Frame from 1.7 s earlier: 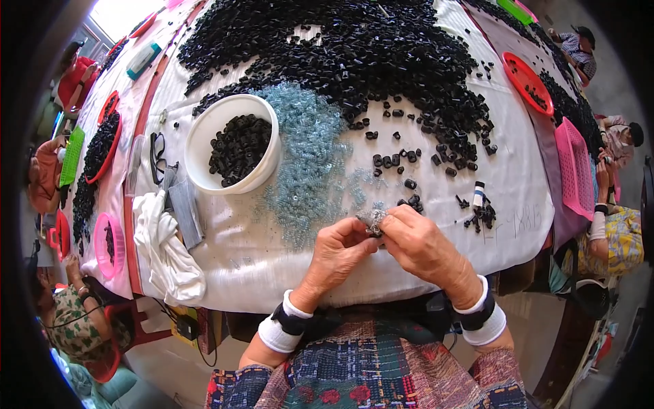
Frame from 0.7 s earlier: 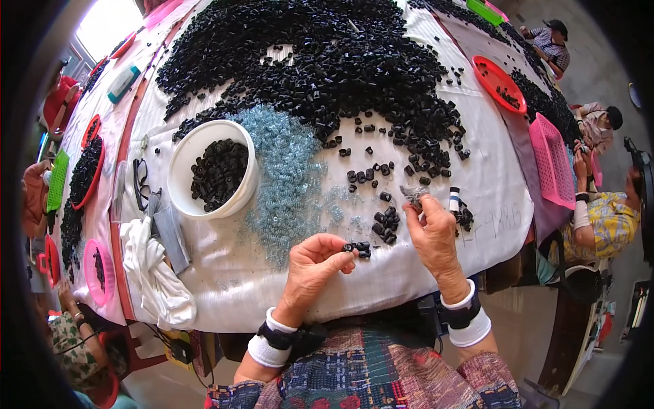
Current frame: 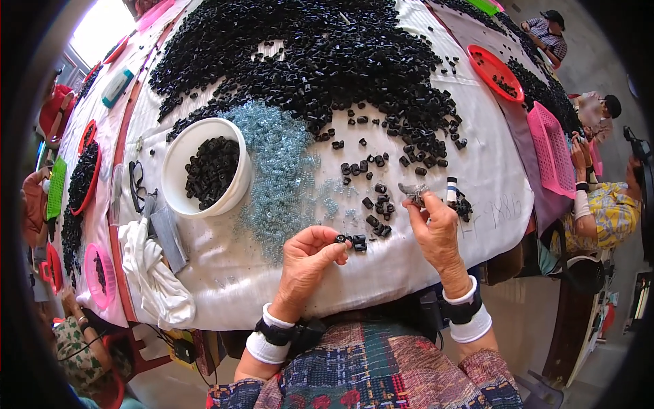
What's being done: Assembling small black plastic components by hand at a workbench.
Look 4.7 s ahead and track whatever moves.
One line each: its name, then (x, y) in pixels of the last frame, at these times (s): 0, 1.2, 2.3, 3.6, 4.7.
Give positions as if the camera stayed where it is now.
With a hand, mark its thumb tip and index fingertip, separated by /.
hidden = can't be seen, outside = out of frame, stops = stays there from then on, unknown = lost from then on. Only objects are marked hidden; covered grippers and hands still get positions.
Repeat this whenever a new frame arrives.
small glue bottle with crusted grey nozzle: (415, 194) (381, 201) (368, 212) (350, 234) (364, 228)
right hand: (411, 205)/(415, 203) (386, 213)/(383, 202) (357, 233)/(358, 220) (353, 244)/(346, 230) (357, 238)/(358, 226)

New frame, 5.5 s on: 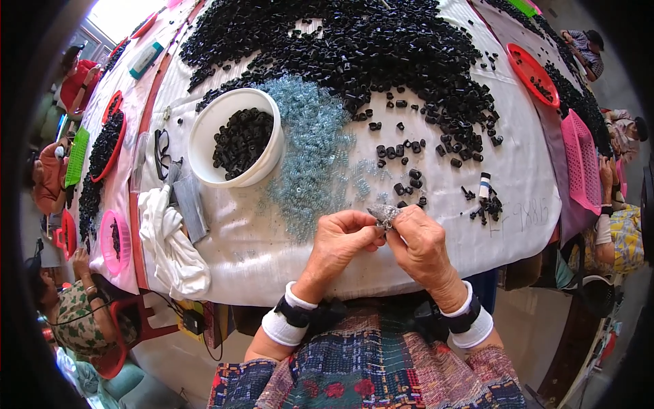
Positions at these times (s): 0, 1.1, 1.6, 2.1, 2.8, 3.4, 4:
small glue bottle with crusted grey nozzle: (386, 216) (387, 215) (386, 216) (395, 205) (395, 216) (393, 217) (384, 213)
right hand: (392, 228)/(392, 224) (379, 236)/(391, 224) (381, 240)/(386, 226) (384, 224)/(385, 215) (392, 229)/(392, 220) (396, 228)/(398, 223) (372, 244)/(382, 219)

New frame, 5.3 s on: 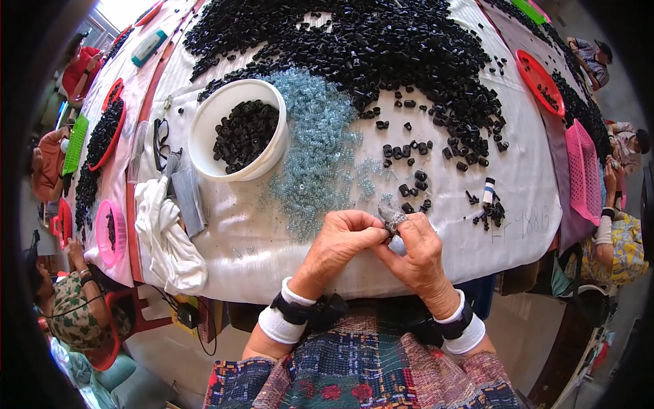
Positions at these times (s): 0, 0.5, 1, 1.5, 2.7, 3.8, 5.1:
small glue bottle with crusted grey nozzle: (392, 220) (396, 224) (396, 228) (431, 182) (428, 187) (392, 208) (402, 220)
small black plastic cap: (387, 233) (388, 235) (397, 242) (270, 132) hidden hidden hidden
left hand: (383, 231)/(383, 231) (382, 230)/(384, 232) (390, 240)/(388, 243) (248, 137)/(278, 141) (367, 226)/(370, 222) (384, 235)/(383, 225) (387, 234)/(386, 223)
right hand: (381, 240)/(397, 233) (383, 240)/(396, 233) (384, 244)/(401, 241) (429, 203)/(433, 190) (408, 218)/(413, 194) (401, 233)/(396, 217) (400, 235)/(396, 217)

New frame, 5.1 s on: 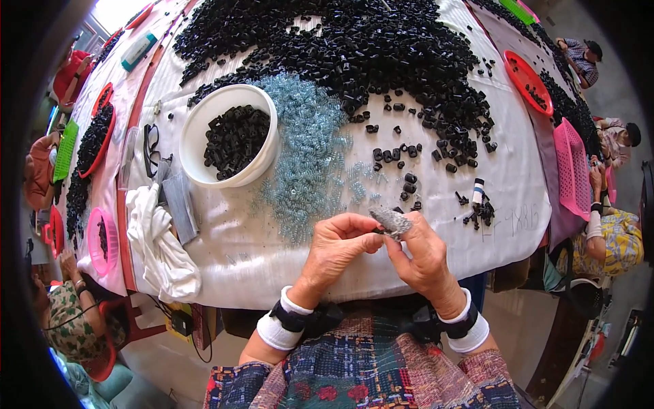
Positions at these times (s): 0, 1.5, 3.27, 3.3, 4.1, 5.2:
small glue bottle with crusted grey nozzle: (393, 223) (402, 209) (391, 211) (394, 207) (386, 219) (445, 190)
small black plastic cap: (379, 232) (378, 227) (378, 217) (378, 218) (381, 231) (241, 142)
left hand: (379, 237)/(377, 225) (375, 235)/(374, 224) (373, 222)/(375, 222) (372, 221)/(375, 221) (376, 225)/(376, 226) (224, 154)/(248, 146)
right hand: (392, 237)/(388, 220) (398, 223)/(397, 208) (389, 228)/(394, 217) (387, 229)/(394, 215) (374, 237)/(390, 230) (432, 211)/(438, 199)

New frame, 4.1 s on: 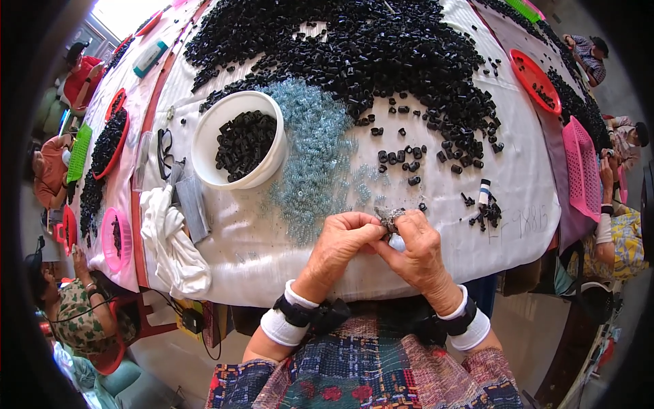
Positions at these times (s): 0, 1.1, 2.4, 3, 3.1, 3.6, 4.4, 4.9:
small glue bottle with crusted grey nozzle: (390, 219) (450, 190) (396, 183) (390, 197) (380, 204) (405, 188) (417, 190) (417, 201)
small black plastic cap: (386, 231) (249, 145) hidden hidden hidden hidden hidden hidden
small black plastic cap: hidden hidden (371, 231) (372, 222) (378, 221) (374, 223) (366, 225) (370, 214)
left hand: (380, 226)/(381, 227) (233, 157)/(256, 148) (365, 225)/(372, 219) (368, 218)/(370, 214) (374, 222)/(374, 219) (376, 206)/(383, 220) (366, 197)/(379, 217) (375, 222)/(383, 213)
right hand: (379, 238)/(395, 230) (437, 212)/(444, 200) (401, 202)/(395, 187) (396, 220)/(392, 199) (391, 224)/(387, 215) (392, 211)/(402, 203) (404, 209)/(413, 200) (403, 219)/(411, 208)

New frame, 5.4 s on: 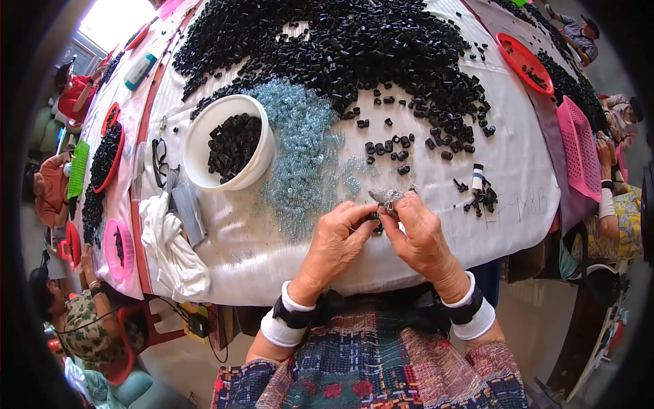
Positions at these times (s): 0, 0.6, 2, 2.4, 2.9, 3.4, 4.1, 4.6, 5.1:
small glue bottle with crusted grey nozzle: (389, 199) (399, 199) (410, 183) (384, 206) (430, 177) (402, 191) (383, 212) (385, 191) (386, 198)
small black plastic cap: (373, 216) (376, 218) (366, 214) (358, 209) (364, 214) stops
left hand: (372, 222)/(375, 212) (375, 225)/(375, 216) (367, 221)/(366, 213) (358, 216)/(356, 208) (364, 222)/(362, 212) stops
right hand: (389, 220)/(390, 211) (392, 220)/(389, 206) (411, 199)/(410, 191) (388, 223)/(388, 216) (430, 190)/(433, 184) (414, 204)/(406, 193) (388, 222)/(380, 209) (377, 215)/(379, 199) (378, 214)/(379, 207)

